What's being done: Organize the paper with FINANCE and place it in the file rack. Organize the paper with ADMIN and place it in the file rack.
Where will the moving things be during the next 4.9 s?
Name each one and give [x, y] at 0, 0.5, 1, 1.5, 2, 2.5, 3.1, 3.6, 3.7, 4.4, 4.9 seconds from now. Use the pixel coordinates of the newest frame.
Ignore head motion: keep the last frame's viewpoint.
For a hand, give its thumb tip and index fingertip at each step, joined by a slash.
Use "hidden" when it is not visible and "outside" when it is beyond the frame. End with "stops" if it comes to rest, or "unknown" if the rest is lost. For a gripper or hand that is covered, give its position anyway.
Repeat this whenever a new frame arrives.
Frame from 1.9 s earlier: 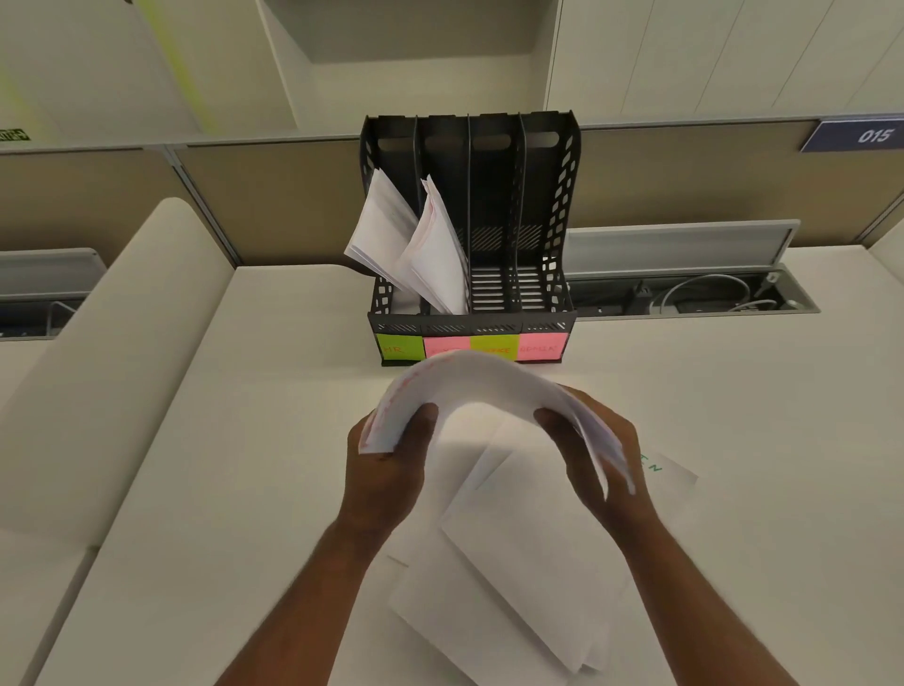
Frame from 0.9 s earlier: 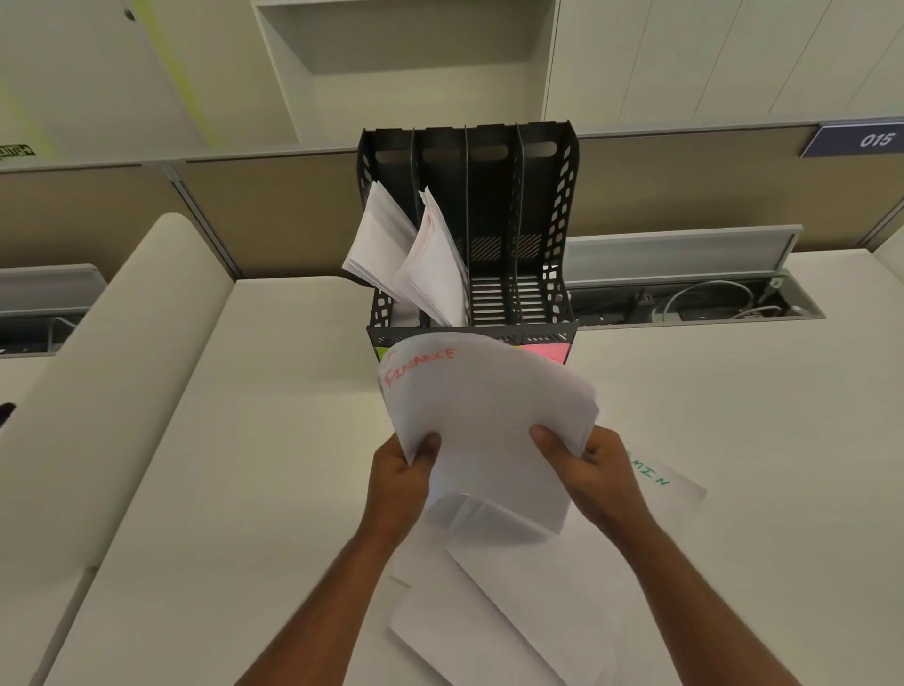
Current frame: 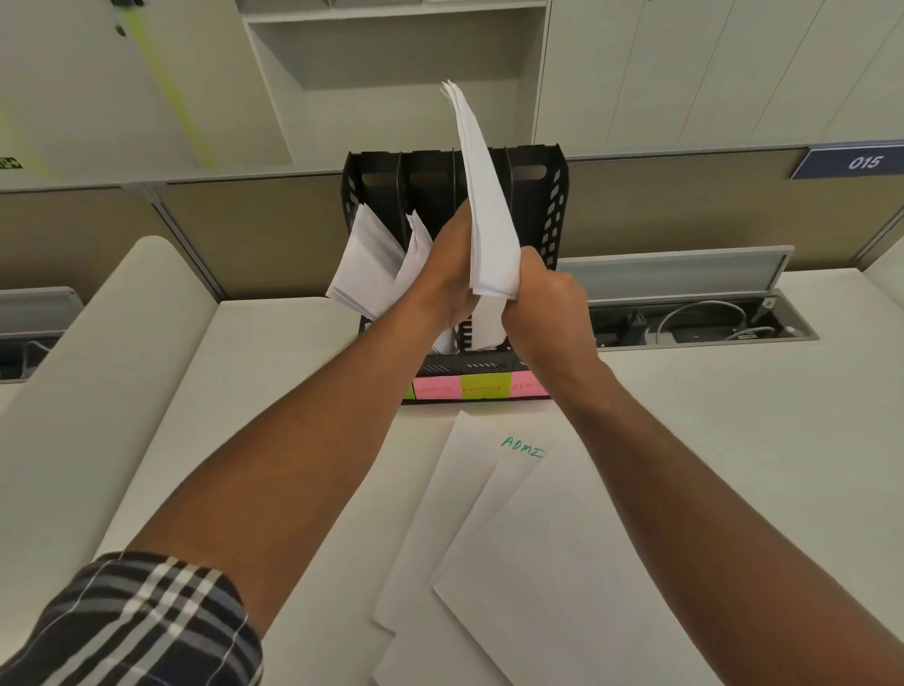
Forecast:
stack of white papers marked FINANCE: [490, 233] [485, 280] [478, 289] stops
stack of white papers marked ADMIN: [525, 569] [525, 569] [525, 569] [527, 592] [511, 584] [519, 568] [534, 555] [525, 575] [522, 572] [560, 557] [561, 586]
left hand: [479, 208]/[508, 227] [473, 258]/[485, 263] [462, 469]/[460, 450] [457, 582]/[441, 547] [420, 590]/[432, 572] [424, 590]/[434, 581] [420, 591]/[429, 582] [438, 584]/[450, 577] [443, 586]/[455, 577] [424, 585]/[427, 563] [474, 611]/[478, 617]
right hand: [513, 294]/[518, 264] [501, 333]/[494, 333] [569, 469]/[578, 447] [546, 647]/[593, 576] [604, 626]/[583, 556] [601, 561]/[636, 539] [662, 538]/[654, 561] [608, 564]/[606, 572] [590, 568]/[600, 552] [663, 571]/[653, 569] [642, 577]/[639, 582]

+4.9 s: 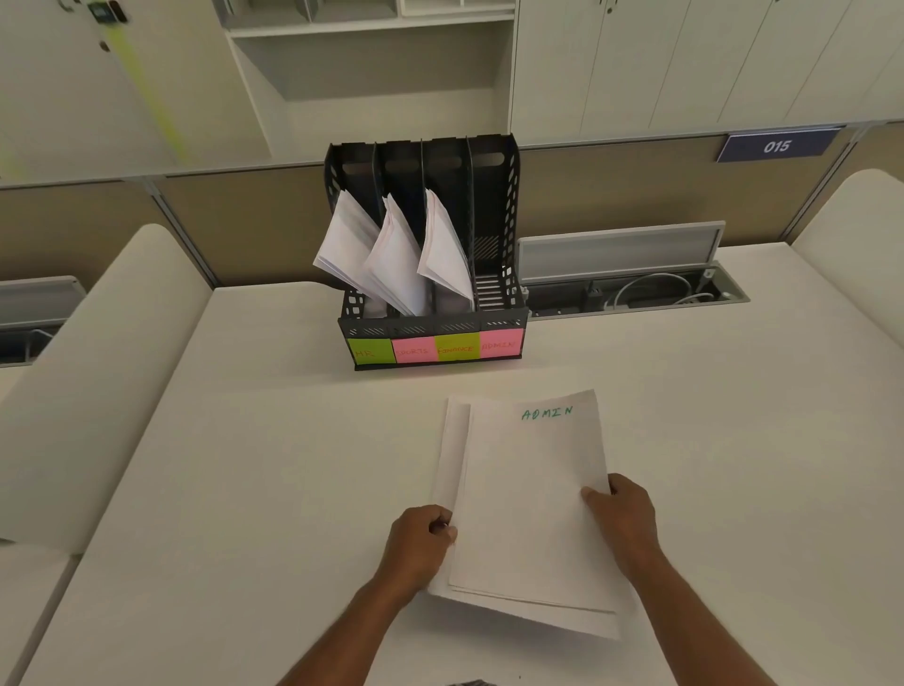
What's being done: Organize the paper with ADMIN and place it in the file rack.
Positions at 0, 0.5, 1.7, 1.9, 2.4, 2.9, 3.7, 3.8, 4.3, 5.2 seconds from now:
stack of white papers marked ADMIN: [525, 509] [555, 508] [519, 497] [513, 510] [531, 482] [483, 516] [469, 399] [467, 422] [464, 431] [510, 308]
left hand: [449, 526]/[453, 531] [445, 517]/[426, 496] [416, 506]/[414, 520] [432, 510]/[424, 515] [406, 503]/[416, 519] [444, 520]/[439, 504] [430, 439]/[417, 415] [427, 451]/[408, 423] [437, 473]/[428, 448] [470, 279]/[472, 278]
right hand: [591, 492]/[589, 496] [639, 504]/[642, 496] [601, 490]/[603, 483] [578, 492]/[583, 485] [614, 473]/[618, 466] [532, 511]/[526, 486] [510, 420]/[517, 389] [511, 427]/[519, 397] [509, 434]/[512, 399] [538, 357]/[532, 352]

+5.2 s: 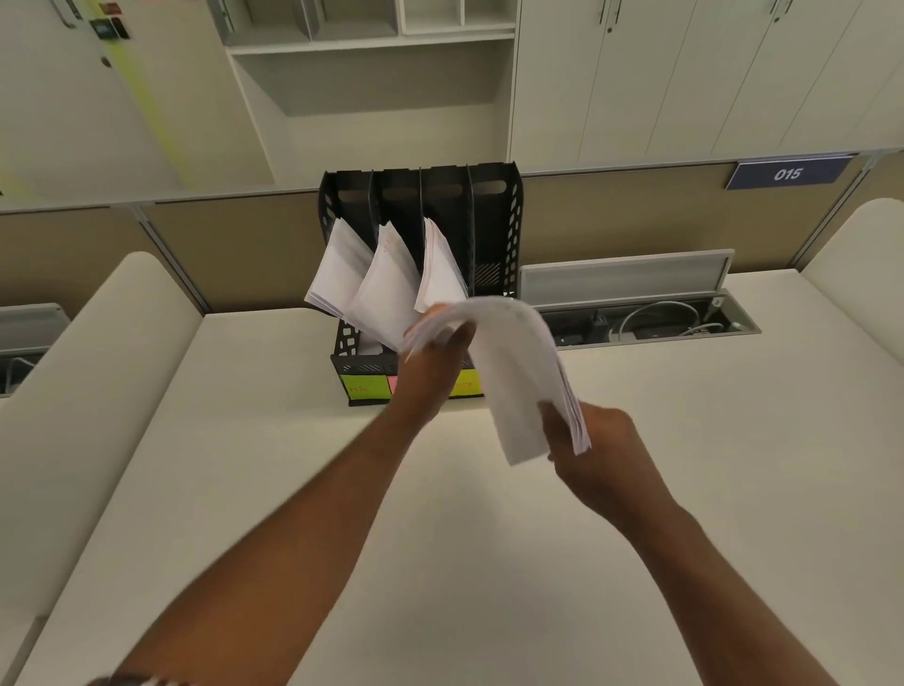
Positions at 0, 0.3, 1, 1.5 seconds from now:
stack of white papers marked ADMIN: [516, 365] [534, 242] [490, 262] [495, 286]
left hand: [471, 324]/[473, 323] [511, 218]/[523, 234] [490, 251]/[495, 280] [485, 284]/[492, 287]
right hand: [546, 415]/[539, 410] [548, 303]/[550, 283] [496, 322]/[500, 327] [514, 327]/[518, 329]

